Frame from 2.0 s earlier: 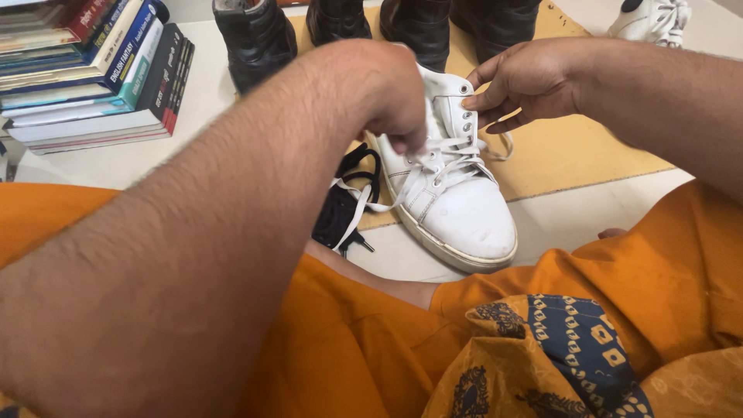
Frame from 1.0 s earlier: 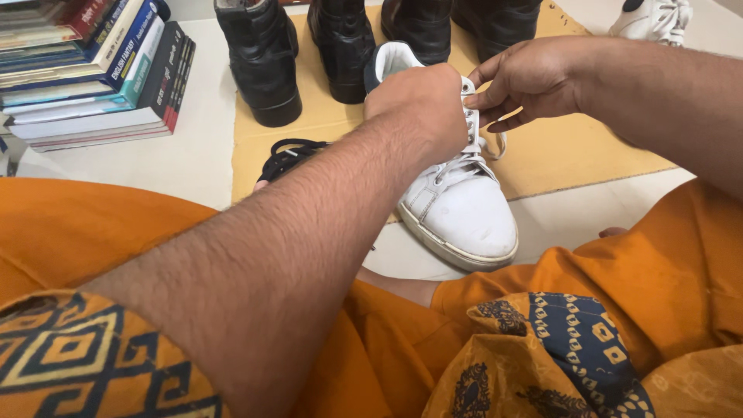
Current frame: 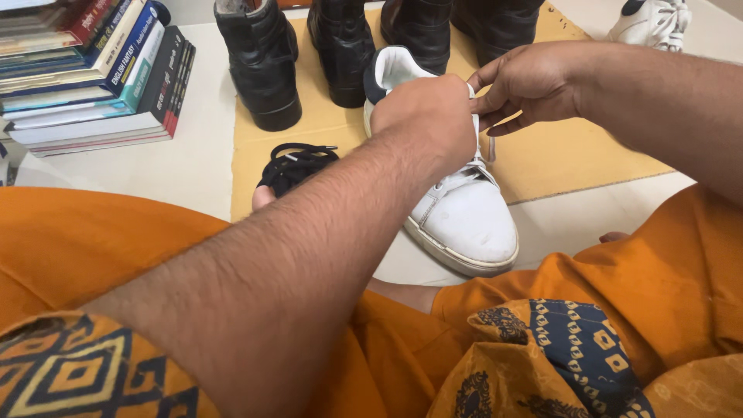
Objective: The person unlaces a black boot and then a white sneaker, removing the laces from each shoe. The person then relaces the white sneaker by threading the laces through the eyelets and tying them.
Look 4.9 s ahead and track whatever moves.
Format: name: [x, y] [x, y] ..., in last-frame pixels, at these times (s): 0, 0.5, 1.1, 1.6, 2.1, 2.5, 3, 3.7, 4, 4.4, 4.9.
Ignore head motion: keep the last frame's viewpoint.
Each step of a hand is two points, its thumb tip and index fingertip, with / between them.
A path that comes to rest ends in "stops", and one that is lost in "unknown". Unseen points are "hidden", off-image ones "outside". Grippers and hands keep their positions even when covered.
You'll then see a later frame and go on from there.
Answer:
white sneaker: [455, 190] [448, 187] [448, 186] [450, 186] [446, 184] [448, 185] [448, 185] [443, 184] stops
white shoelace: [464, 173] [439, 170] [429, 171] [433, 172] [416, 171] [428, 175] [425, 175] [402, 183] [410, 183] [415, 178] [415, 178]
left hand: [454, 137]/[448, 122] [423, 148]/[416, 121] [458, 135]/[433, 111] [454, 142]/[438, 119] [400, 151]/[385, 154] [447, 147]/[437, 124] [427, 151]/[417, 130] [351, 114]/[338, 106] [400, 86]/[368, 75] [445, 129]/[390, 121] [396, 140]/[399, 145]
right hand: [474, 106]/[464, 99] [473, 105]/[467, 97] [472, 104]/[464, 96] [470, 105]/[465, 100] [471, 103]/[468, 95] [472, 105]/[465, 98] [471, 105]/[466, 100] [471, 105]/[466, 99] [471, 106]/[464, 99] [461, 102]/[462, 107] [436, 106]/[440, 102]

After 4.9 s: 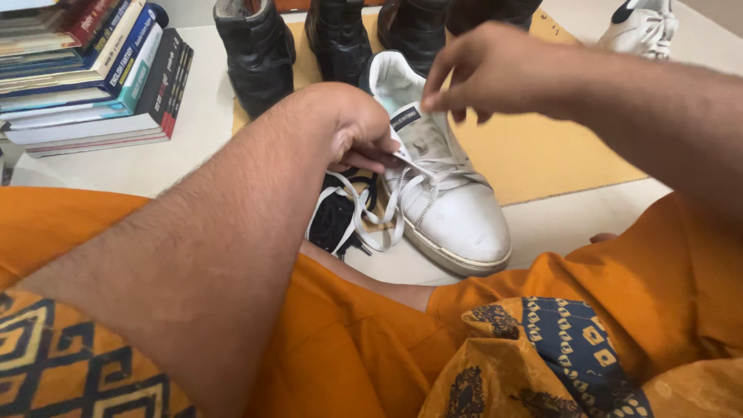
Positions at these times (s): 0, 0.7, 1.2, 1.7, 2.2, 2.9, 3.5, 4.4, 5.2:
white shoelace: [406, 180] [417, 164] [418, 172] [420, 169] [421, 175] [427, 161] [415, 173] [427, 170] [438, 168]
right hand: [429, 112]/[433, 108] [462, 136]/[473, 134] [434, 145]/[438, 146] [461, 139]/[470, 139] [457, 134]/[462, 130] [474, 123]/[491, 122] [423, 169]/[426, 160] [472, 115]/[474, 115] [489, 113]/[506, 109]

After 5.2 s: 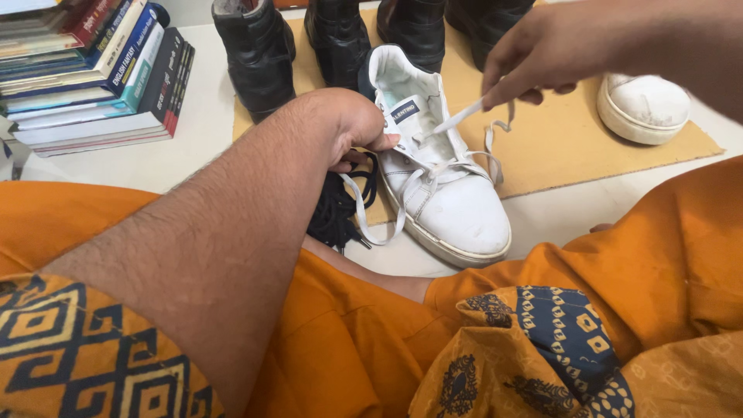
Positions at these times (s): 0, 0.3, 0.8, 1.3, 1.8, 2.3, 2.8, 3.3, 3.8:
white sneaker: [438, 175] [437, 176] [441, 174] [449, 185] [447, 177] [445, 176] [447, 179] [441, 174] [448, 185]
white shoelace: [438, 163] [437, 169] [437, 169] [459, 176] [440, 172] [439, 168] [438, 177] [421, 175] [456, 176]
left hand: [400, 142]/[388, 136] [400, 142]/[387, 137] [426, 128]/[389, 128] [455, 150]/[443, 135] [430, 159]/[421, 141] [449, 134]/[426, 115] [450, 147]/[438, 128] [395, 137]/[377, 143] [452, 146]/[442, 132]
right hand: [489, 106]/[507, 102] [505, 90]/[515, 78] [449, 118]/[469, 128] [469, 112]/[467, 121] stops

